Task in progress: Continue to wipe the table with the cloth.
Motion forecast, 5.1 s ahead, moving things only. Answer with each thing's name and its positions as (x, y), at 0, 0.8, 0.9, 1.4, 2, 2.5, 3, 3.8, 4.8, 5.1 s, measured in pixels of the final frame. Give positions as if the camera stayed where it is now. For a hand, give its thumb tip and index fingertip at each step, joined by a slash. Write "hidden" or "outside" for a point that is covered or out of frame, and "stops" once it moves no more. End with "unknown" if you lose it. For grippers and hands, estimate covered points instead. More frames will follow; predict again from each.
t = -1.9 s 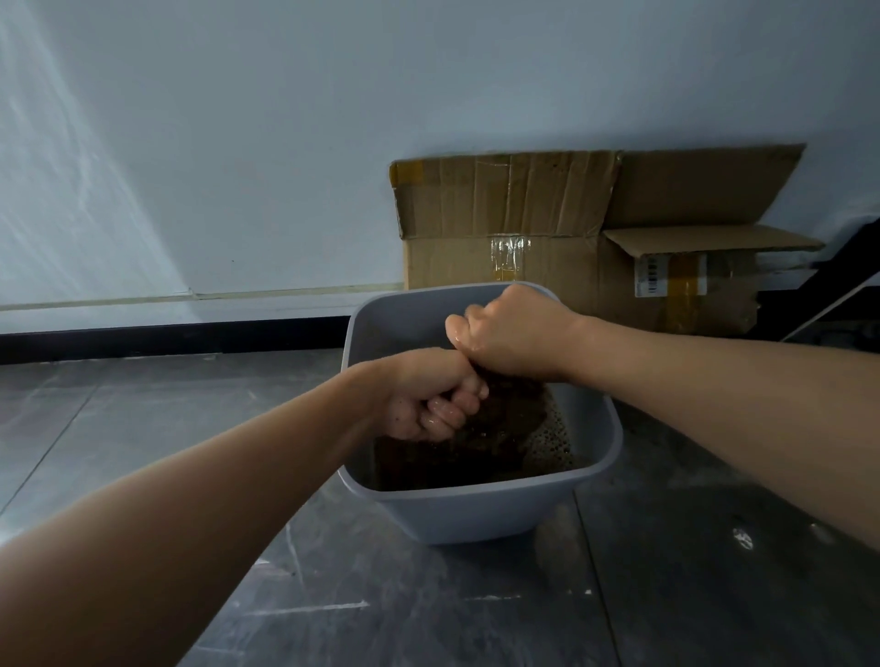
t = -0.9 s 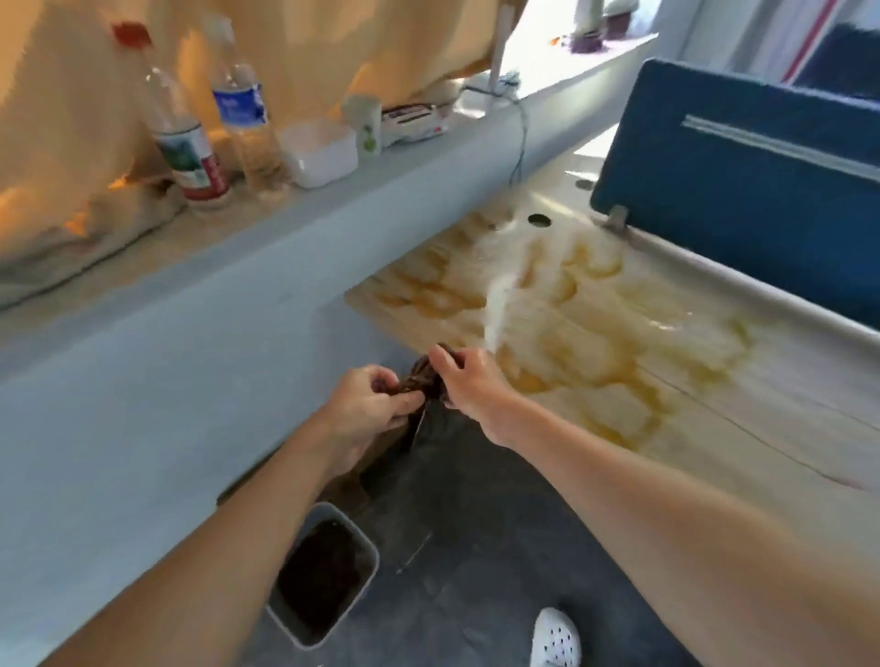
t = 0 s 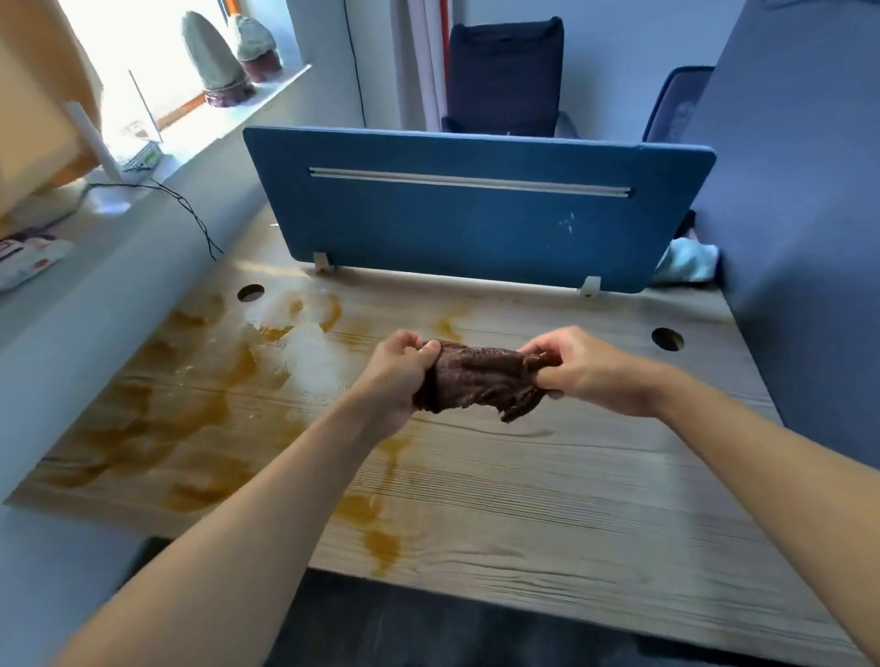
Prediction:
brown cloth: (480, 380) (559, 412) (558, 426) (564, 474) (557, 477) (564, 440) (574, 440) (599, 453) (486, 518) (471, 527)
left hand: (437, 346)/(434, 356) (534, 398)/(547, 385) (542, 398)/(558, 426) (529, 439)/(499, 432) (520, 412)/(517, 412) (512, 390)/(521, 385) (549, 504)/(538, 473) (583, 449)/(612, 441) (489, 540)/(502, 501) (473, 562)/(491, 518)
right hand: (534, 383)/(514, 384) (589, 358)/(570, 364) (571, 393)/(567, 370) (607, 460)/(625, 454) (570, 440)/(572, 427) (614, 408)/(624, 403) (609, 499)/(610, 491) (649, 477)/(658, 461) (522, 530)/(540, 495) (518, 516)/(526, 492)

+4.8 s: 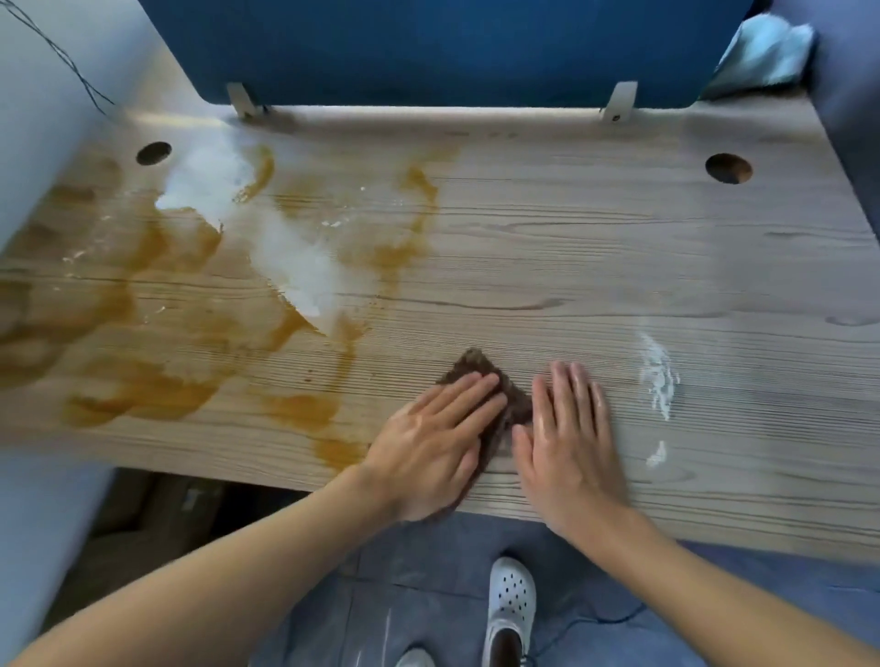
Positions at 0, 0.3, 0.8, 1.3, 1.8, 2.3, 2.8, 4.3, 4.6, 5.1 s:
brown cloth: (474, 413) (455, 425) (411, 398) (391, 352) (398, 329) (404, 299) (431, 314) (434, 237) (443, 259) (439, 239)
left hand: (478, 439)/(496, 390) (457, 466)/(480, 412) (429, 409)/(446, 356) (410, 348)/(418, 302) (414, 320)/(416, 277) (427, 294)/(423, 253) (450, 313)/(453, 269) (452, 235)/(466, 197) (462, 271)/(478, 230) (455, 245)/(471, 208)
right hand: (522, 424)/(546, 381) (517, 407)/(528, 378) (506, 406)/(517, 358) (504, 408)/(516, 360) (498, 342)/(506, 306) (500, 351)/(509, 317) (504, 280)/(513, 248) (497, 237)/(504, 217) (497, 239)/(504, 218) (496, 205)/(502, 187)

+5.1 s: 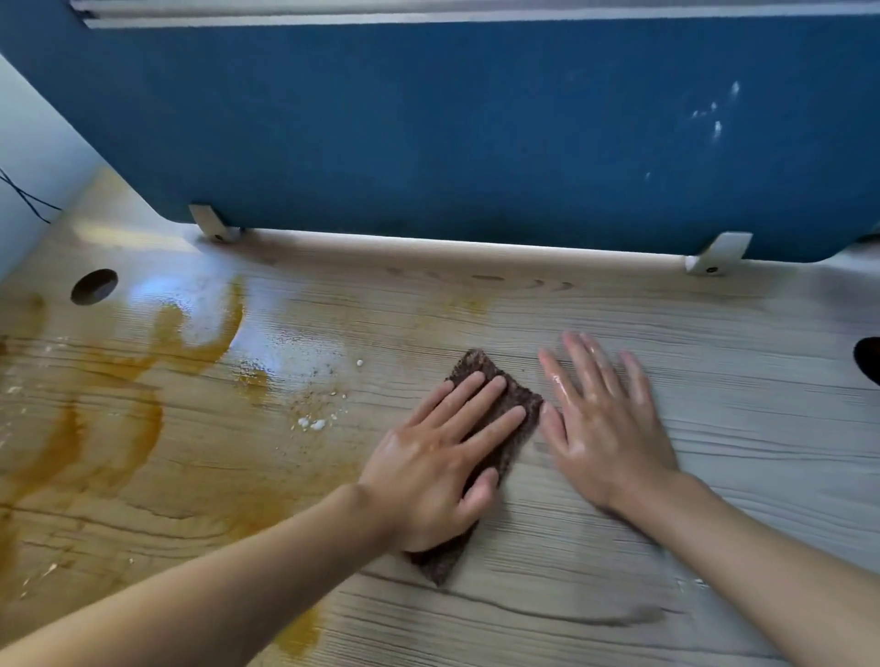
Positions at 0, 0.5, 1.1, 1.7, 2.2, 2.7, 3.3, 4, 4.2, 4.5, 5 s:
brown cloth: (465, 457) (475, 434) (486, 329) (483, 324) (474, 372) (452, 395) (436, 385) (408, 360) (426, 440) (411, 428) (402, 476)
left hand: (488, 470)/(511, 406) (493, 445)/(517, 384) (509, 325)/(504, 279) (512, 320)/(509, 275) (499, 372)/(504, 317) (477, 405)/(488, 346) (450, 390)/(468, 336) (434, 354)/(427, 301) (446, 449)/(461, 385) (437, 425)/(433, 362) (432, 483)/(434, 409)
right hand: (547, 403)/(551, 359) (548, 404)/(552, 360) (546, 404)/(569, 351) (545, 404)/(567, 354) (544, 402)/(567, 354) (499, 416)/(524, 365) (500, 414)/(525, 363) (498, 414)/(523, 358) (495, 416)/(518, 365) (461, 479)/(473, 415) (462, 475)/(480, 411)

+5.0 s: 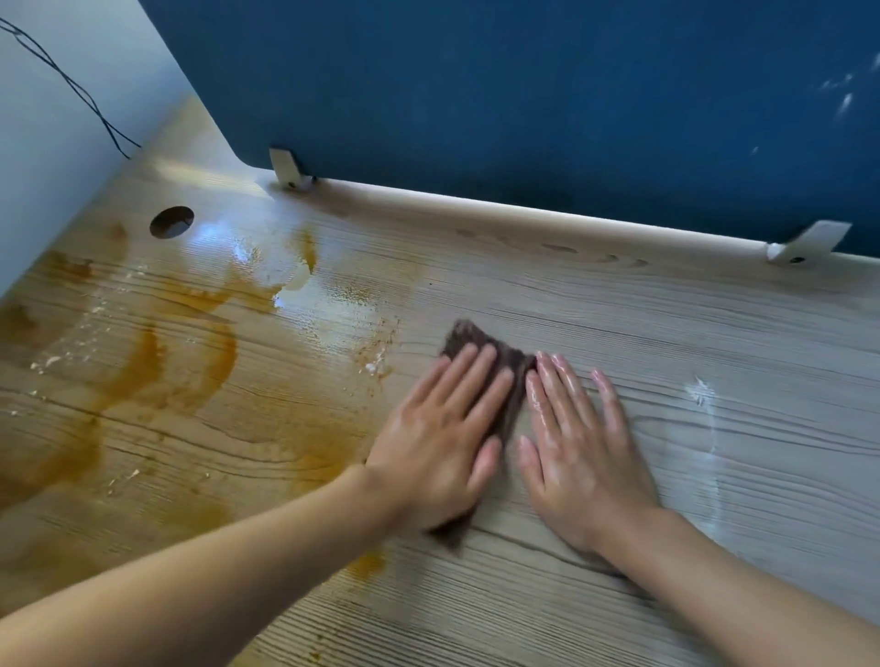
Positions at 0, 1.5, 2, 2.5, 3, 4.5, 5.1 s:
brown cloth: (465, 426) (431, 504) (430, 451) (428, 510) (408, 525) (372, 663) (345, 572)
left hand: (495, 436)/(500, 367) (458, 521)/(477, 443) (462, 430)/(478, 366) (457, 499)/(473, 429) (434, 514)/(454, 442) (403, 659)/(433, 568) (370, 570)/(380, 483)
right hand: (524, 433)/(543, 375) (502, 479)/(529, 413) (505, 479)/(529, 411) (493, 509)/(516, 440) (481, 544)/(506, 467) (463, 636)/(488, 538) (460, 640)/(481, 538)

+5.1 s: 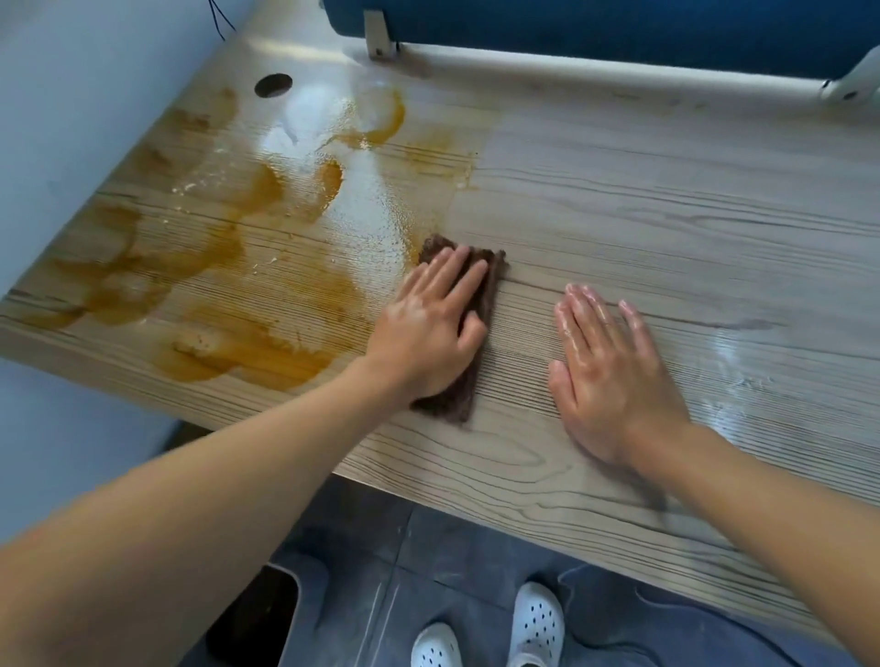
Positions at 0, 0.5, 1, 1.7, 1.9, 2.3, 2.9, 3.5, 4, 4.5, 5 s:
brown cloth: (451, 327) (435, 333) (414, 332) (429, 388) (421, 316) (429, 355) (424, 265) (424, 267) (442, 257) (449, 256) (447, 245)
left hand: (476, 316)/(478, 262) (462, 321)/(459, 265) (444, 321)/(441, 264) (454, 399)/(464, 336) (442, 309)/(456, 257) (447, 358)/(469, 300) (445, 257)/(449, 208) (451, 263)/(450, 212) (465, 258)/(466, 207) (470, 258)/(476, 206) (469, 249)/(480, 200)
right hand: (553, 357)/(565, 298) (553, 358)/(566, 300) (505, 328)/(517, 272) (509, 334)/(524, 289) (507, 333)/(524, 288) (508, 334)/(523, 288) (506, 335)/(522, 289) (527, 247)/(541, 210) (528, 253)/(542, 221) (528, 253)/(542, 220) (527, 204)/(538, 174)

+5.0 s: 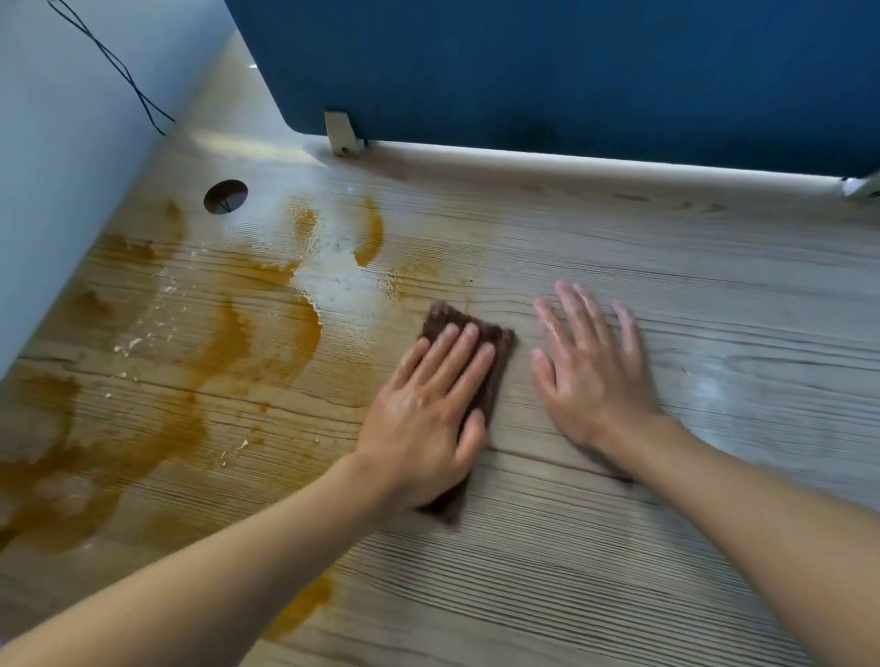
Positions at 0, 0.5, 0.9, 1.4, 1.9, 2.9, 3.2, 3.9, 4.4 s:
brown cloth: (450, 407) (459, 416) (450, 342) (464, 341) (472, 343) (499, 286) (483, 212) (472, 289) (448, 288)
left hand: (477, 413)/(483, 345) (481, 427)/(495, 357) (478, 340)/(474, 282) (489, 342)/(487, 282) (493, 343)/(500, 283) (518, 295)/(533, 244) (507, 192)/(495, 159) (491, 292)/(501, 242) (465, 289)/(476, 238)
right hand: (537, 350)/(544, 300) (539, 349)/(548, 304) (539, 352)/(546, 306) (540, 355)/(548, 312) (544, 300)/(556, 260) (542, 304)/(556, 266) (543, 304)/(556, 264) (542, 302)/(554, 266) (493, 328)/(511, 276)

